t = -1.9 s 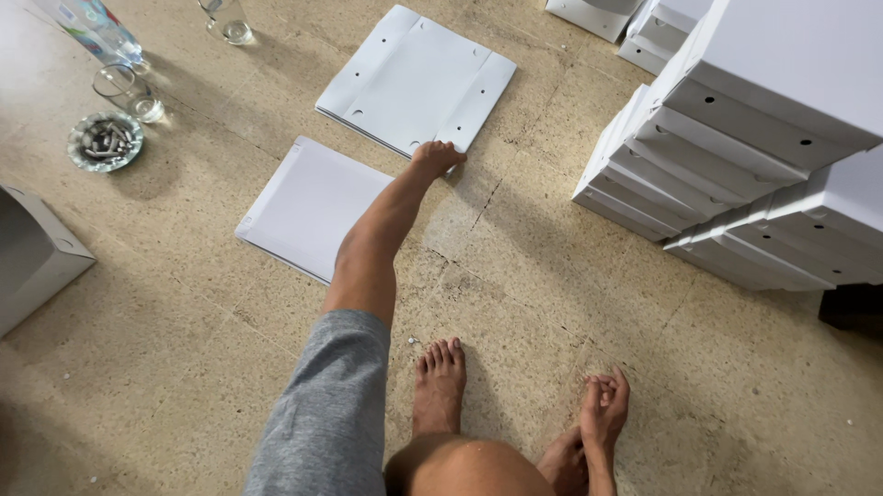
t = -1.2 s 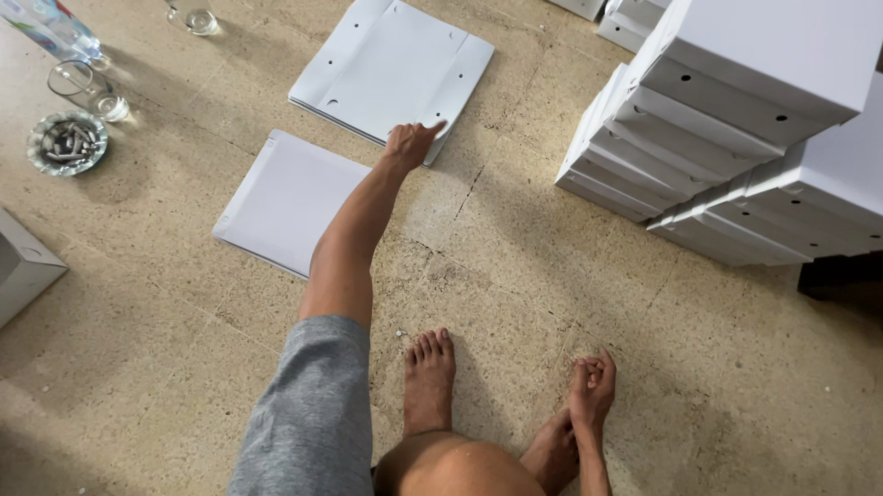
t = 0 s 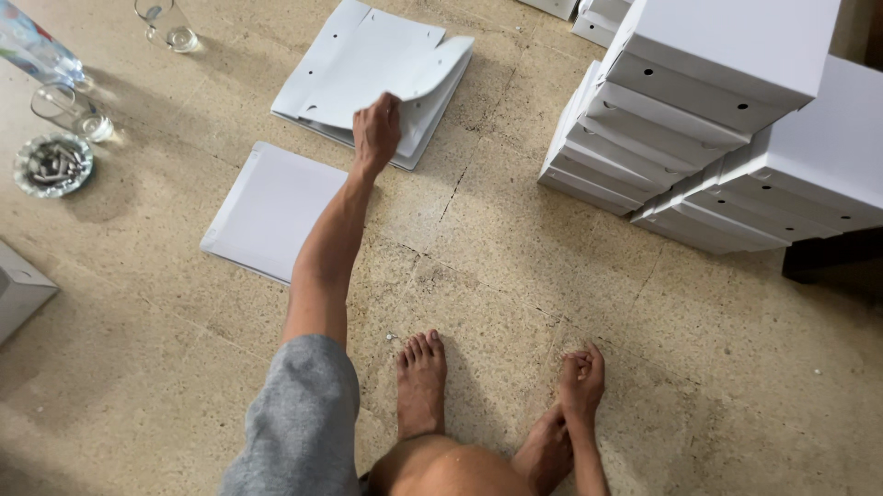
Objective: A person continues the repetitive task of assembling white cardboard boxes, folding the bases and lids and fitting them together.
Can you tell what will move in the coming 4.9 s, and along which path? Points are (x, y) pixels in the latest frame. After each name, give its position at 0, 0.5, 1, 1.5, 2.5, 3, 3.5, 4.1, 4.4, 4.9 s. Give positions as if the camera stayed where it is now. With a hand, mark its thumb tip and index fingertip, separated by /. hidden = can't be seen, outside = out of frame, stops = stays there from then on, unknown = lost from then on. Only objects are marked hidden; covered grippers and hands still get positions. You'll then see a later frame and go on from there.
white and grey cardboard box blank: (373, 69) (377, 77) (371, 78) (392, 84) hidden hidden hidden hidden hidden hidden
white and grey cardboard box blank: hidden hidden hidden hidden (248, 5) (367, 91) (442, 222) (457, 244) stops
left hand: (392, 106)/(399, 108) (405, 143)/(411, 139) (405, 163)/(407, 144) (430, 142)/(433, 147) outside (237, 90)/(243, 65) (348, 228)/(348, 199) (384, 244)/(373, 222) (382, 245)/(375, 228) (400, 178)/(393, 152)
right hand: (572, 359)/(588, 342) (621, 278)/(614, 252) (478, 231)/(474, 210) (434, 168)/(449, 139) (441, 163)/(458, 126) (501, 109)/(501, 108) (526, 188)/(526, 190) (520, 247)/(548, 233) (524, 244)/(544, 233) (539, 197)/(558, 186)

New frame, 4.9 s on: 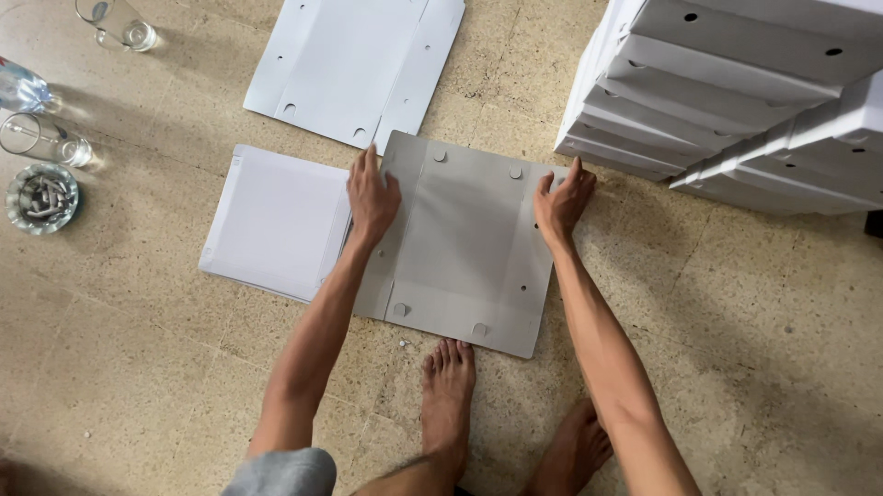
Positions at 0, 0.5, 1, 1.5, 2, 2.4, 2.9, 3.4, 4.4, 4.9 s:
white and grey cardboard box blank: hidden hidden hidden hidden (546, 95) (484, 204) (475, 225) outside (257, 68) (303, 37)
white and grey cardboard box blank: (459, 242) (457, 239) (458, 237) (453, 234) (454, 245) (434, 242) (437, 283) (495, 302) (446, 129) (444, 231)
left hand: (386, 177)/(375, 147) (395, 150)/(403, 129) (410, 150)/(411, 132) (366, 147)/(363, 127) (342, 148)/(369, 144) (395, 162)/(454, 171) (436, 224)/(410, 236) (373, 98)/(372, 112) outside/(129, 0) unknown
right hand: (552, 178)/(574, 163) (545, 168)/(552, 162) (539, 162)/(550, 156) (537, 182)/(541, 196) (584, 229)/(568, 234) (568, 279)/(554, 279) (577, 309)/(557, 317) (715, 348)/(655, 317) outside/(500, 3) (586, 180)/(577, 171)

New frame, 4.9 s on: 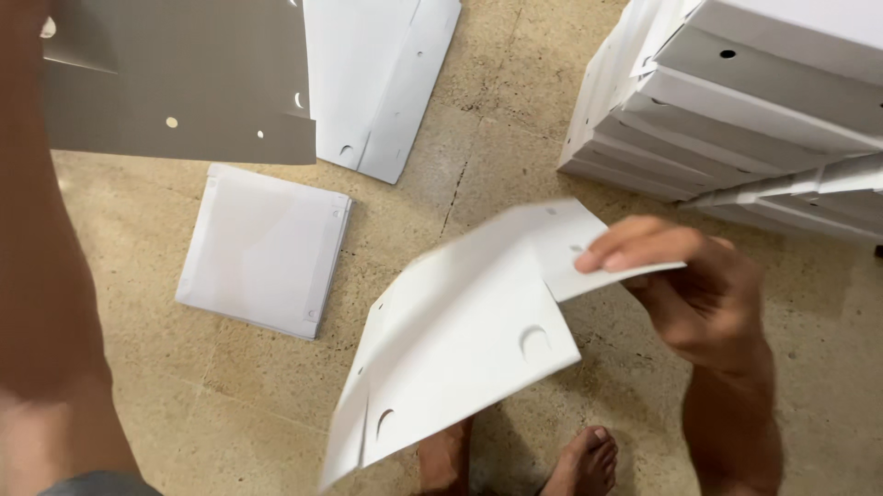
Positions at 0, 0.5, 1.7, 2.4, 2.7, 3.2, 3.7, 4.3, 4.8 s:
white and grey cardboard box blank: (281, 92) (321, 54) (494, 283) stops
white and grey cardboard box blank: (455, 331) (519, 280) (514, 295) (522, 285) (534, 298) (528, 297) (531, 302) (534, 297) (527, 300)
right hand: (621, 277)/(615, 275) (686, 268)/(681, 258) outside (640, 368)/(649, 353) (617, 349)/(631, 341) (620, 352)/(613, 359) (614, 360)/(609, 361) (583, 378)/(590, 370) (557, 383)/(568, 371)

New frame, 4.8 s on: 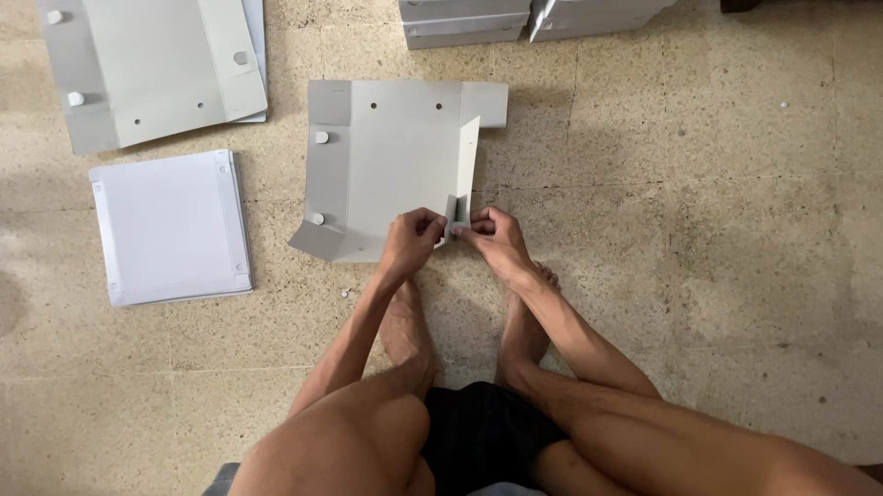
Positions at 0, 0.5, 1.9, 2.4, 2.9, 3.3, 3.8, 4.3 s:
white and grey cardboard box blank: (397, 171) (396, 174) (396, 174) (399, 189) (412, 194) (401, 204) (401, 213) (399, 223)
left hand: (444, 221)/(446, 225) (448, 223)/(448, 234) (445, 229)/(447, 232) (462, 233)/(462, 231) (472, 96)/(498, 70) (481, 113)/(486, 119) (459, 121)/(468, 132) (450, 180)/(443, 175)
right hand: (448, 231)/(461, 220) (450, 230)/(461, 222) (452, 235)/(455, 239) (455, 232)/(469, 244) (463, 171)/(495, 175) (484, 159)/(484, 163) (487, 169)/(485, 180) (468, 175)/(469, 189)

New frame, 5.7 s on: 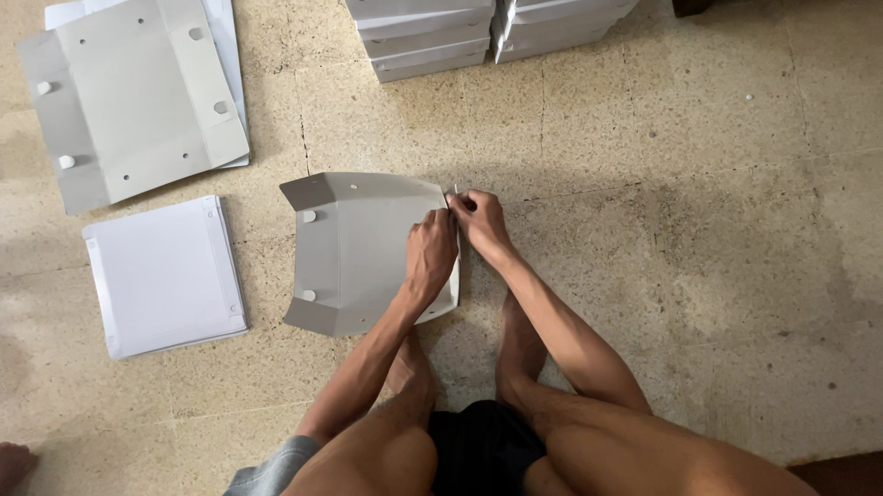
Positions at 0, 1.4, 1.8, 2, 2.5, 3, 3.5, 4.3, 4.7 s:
white and grey cardboard box blank: (382, 254) (376, 248) (380, 242) (397, 201) (407, 194) (412, 187) stops
left hand: (451, 218)/(449, 225) (436, 187)/(442, 190) (443, 214)/(444, 209) (399, 240)/(385, 222) (436, 278)/(368, 242) (414, 270)/(358, 213) (400, 262)/(370, 220) (398, 260)/(368, 221) (376, 257)/(325, 214)
right hand: (445, 200)/(446, 209) (438, 206)/(440, 203) (451, 198)/(462, 205) (479, 209)/(484, 212) (466, 235)/(481, 193) (452, 259)/(469, 202) (460, 247)/(474, 205) (459, 242)/(471, 206) (478, 257)/(481, 215)

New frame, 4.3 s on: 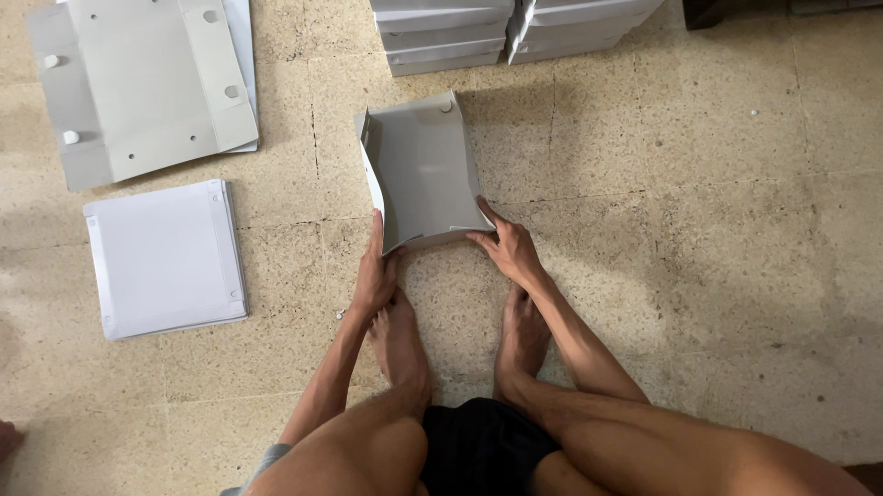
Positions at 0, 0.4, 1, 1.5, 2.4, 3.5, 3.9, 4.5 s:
white and grey cardboard box blank: (424, 174) (424, 176) (427, 179) (430, 214) (431, 220) stops
left hand: (404, 252)/(378, 211) (385, 247)/(335, 202) (369, 135)/(385, 113) (383, 166)/(395, 169) (374, 150)/(381, 160) (381, 147)/(391, 157) (398, 169)/(392, 161) (406, 158)/(413, 163)
right hand: (468, 237)/(480, 202) (487, 252)/(490, 211) (477, 128)/(476, 97) (477, 154)/(467, 163) (490, 171)/(479, 178) (493, 166)/(479, 174) (485, 177)/(485, 176) (478, 190)/(481, 191)

